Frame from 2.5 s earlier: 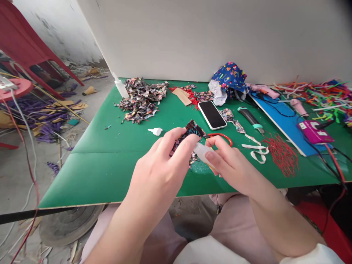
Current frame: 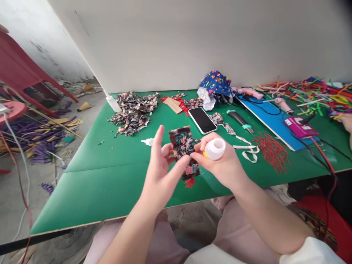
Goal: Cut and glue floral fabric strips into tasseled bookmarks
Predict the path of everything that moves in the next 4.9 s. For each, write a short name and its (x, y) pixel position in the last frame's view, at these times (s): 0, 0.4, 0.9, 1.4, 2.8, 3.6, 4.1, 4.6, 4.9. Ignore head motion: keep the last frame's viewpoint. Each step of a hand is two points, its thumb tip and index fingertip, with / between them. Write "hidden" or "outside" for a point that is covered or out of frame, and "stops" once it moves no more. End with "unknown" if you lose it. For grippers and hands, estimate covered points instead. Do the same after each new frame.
black floral fabric bookmark with red tassel: (184, 152) (183, 162) (186, 169) (183, 167) (166, 165) (152, 167) stops
small glue bottle with yellow label: (214, 150) (217, 157) (218, 162) (206, 155) (164, 132) (164, 134) (164, 133) (164, 126) (165, 134)
white nozzle cap: (148, 142) (148, 142) (148, 142) (148, 142) (143, 142) hidden hidden hidden (169, 129)
left hand: (186, 156)/(164, 127) (189, 164)/(186, 150) (189, 164)/(188, 159) (185, 159)/(184, 161) (154, 158)/(153, 162) (169, 140)/(165, 133) (169, 139)/(168, 136) (167, 135)/(166, 129) (168, 139)/(167, 136)
right hand: (192, 156)/(201, 151) (197, 163)/(202, 156) (197, 166)/(202, 161) (191, 160)/(197, 156) (138, 145)/(141, 139) (167, 131)/(159, 129) (168, 129)/(161, 134) (168, 127)/(161, 119) (170, 130)/(174, 131)

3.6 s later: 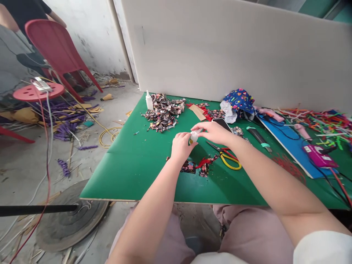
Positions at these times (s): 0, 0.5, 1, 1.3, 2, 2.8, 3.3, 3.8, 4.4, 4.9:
small glue bottle with yellow label: (194, 136) (194, 136) (198, 130) (199, 137) (204, 142) (210, 151) (214, 156) (194, 118) (185, 113) (197, 116)
white nozzle cap: hidden hidden hidden (205, 133) (211, 140) (217, 149) (222, 154) (202, 112) (187, 106) (197, 108)
scissors with red and yellow handles: (222, 153) (222, 153) (222, 153) (222, 153) (222, 153) (222, 153) (222, 153) (222, 153) (236, 144) (250, 137)
left hand: (195, 143)/(192, 136) (195, 142)/(193, 139) (197, 138)/(196, 133) (198, 142)/(197, 139) (200, 148)/(201, 145) (211, 159)/(208, 158) (217, 163)/(212, 162) (197, 125)/(191, 123) (186, 120)/(178, 105) (186, 153)/(181, 138)
right hand: (199, 135)/(191, 132) (199, 133)/(191, 136) (201, 131)/(196, 124) (205, 134)/(206, 136) (208, 136)/(215, 147) (214, 148)/(214, 149) (218, 161)/(222, 157) (234, 142)/(232, 145) (236, 152)/(235, 148) (245, 142)/(242, 141)

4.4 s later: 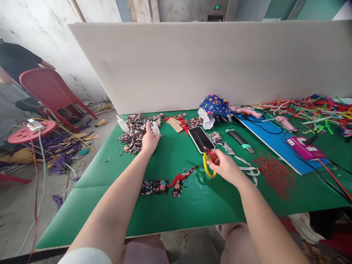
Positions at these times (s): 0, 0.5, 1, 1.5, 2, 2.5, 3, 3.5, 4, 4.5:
black floral fabric bookmark with red tassel: (154, 188) (154, 188) (152, 185) (175, 157) (184, 166) (185, 171) (183, 168) (177, 171) (178, 194) (178, 197)
scissors with red and yellow handles: (207, 154) (215, 145) (204, 158) (215, 157) (222, 164) (218, 162) (222, 155) (205, 168) (210, 173) (206, 174)
left hand: (160, 136)/(149, 123) (155, 174)/(152, 158) (152, 190)/(148, 185) (178, 158)/(172, 147) (191, 165)/(185, 170) (182, 163)/(181, 167) (155, 156)/(177, 161) (174, 167)/(181, 166) (167, 168)/(172, 175) (171, 171)/(178, 176)
right hand: (208, 163)/(208, 158) (210, 152)/(211, 151) (197, 164)/(203, 159) (197, 163)/(206, 156) (203, 169)/(210, 161) (200, 172)/(207, 165) (201, 166)/(210, 161) (191, 179)/(199, 169) (194, 193)/(206, 168) (197, 180)/(216, 178)

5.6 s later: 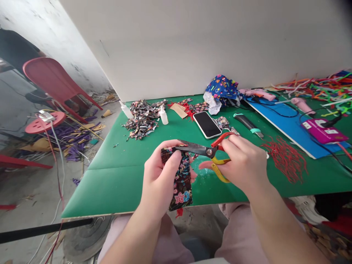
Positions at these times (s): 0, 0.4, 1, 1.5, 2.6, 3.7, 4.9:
black floral fabric bookmark with red tassel: (181, 178) (175, 177) (170, 180) (168, 181) (171, 179) (175, 179) (176, 180)
left hand: (182, 151)/(182, 146) (185, 154)/(182, 149) (183, 157)/(183, 155) (183, 157)/(182, 156) (184, 153)/(185, 159) (193, 165)/(194, 166) (194, 161)/(193, 164)

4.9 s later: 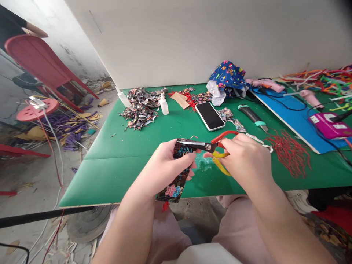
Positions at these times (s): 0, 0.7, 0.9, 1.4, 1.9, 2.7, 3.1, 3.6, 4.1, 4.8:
black floral fabric bookmark with red tassel: (179, 173) (181, 167) (185, 162) (185, 156) (185, 164) (181, 172) (181, 166) (190, 166) (195, 168) (198, 169)
scissors with red and yellow handles: (210, 147) (223, 137) (230, 144) (224, 142) (217, 145) (213, 145) (228, 131) (225, 141) (224, 138) (220, 137)
left hand: (199, 153)/(198, 156) (193, 148)/(200, 152) (196, 152)/(201, 152) (193, 142)/(198, 147) (181, 131)/(200, 143) (180, 130)/(200, 147) (201, 149)/(197, 141) (202, 146)/(199, 160) (199, 142)/(202, 163) (202, 144)/(192, 159)
right hand: (209, 150)/(226, 153) (205, 145)/(207, 145) (206, 148)/(205, 146) (210, 149)/(227, 141) (223, 140)/(227, 140) (222, 141)/(220, 140) (215, 138)/(231, 144) (202, 150)/(202, 147) (203, 151)/(208, 153) (202, 149)/(208, 152)

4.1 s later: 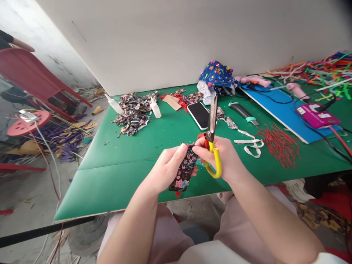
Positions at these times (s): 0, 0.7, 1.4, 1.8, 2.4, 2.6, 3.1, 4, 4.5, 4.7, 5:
black floral fabric bookmark with red tassel: (185, 169) (189, 169) (187, 166) (191, 162) (189, 161) (188, 163) (184, 169) (170, 187) (167, 187) (168, 185) (178, 174)
scissors with red and yellow handles: (211, 137) (208, 136) (210, 136) (214, 131) (214, 135) (228, 127) (228, 125) (216, 149) (215, 150) (217, 151) (241, 135)
left hand: (186, 144)/(192, 164) (191, 145)/(183, 160) (186, 142)/(182, 159) (196, 146)/(200, 148) (193, 148)/(199, 151) (192, 148)/(198, 152) (190, 145)/(196, 154) (186, 155)/(192, 153) (184, 157)/(191, 156) (184, 157)/(190, 157) (190, 156)/(188, 162)
right hand: (192, 152)/(197, 153) (191, 149)/(198, 153) (191, 148)/(195, 148) (194, 142)/(198, 144) (194, 144)/(200, 145) (201, 139)/(201, 142) (205, 136)/(204, 143) (209, 148)/(222, 142) (215, 141)/(222, 142) (218, 140)/(223, 144) (213, 142)/(217, 143)

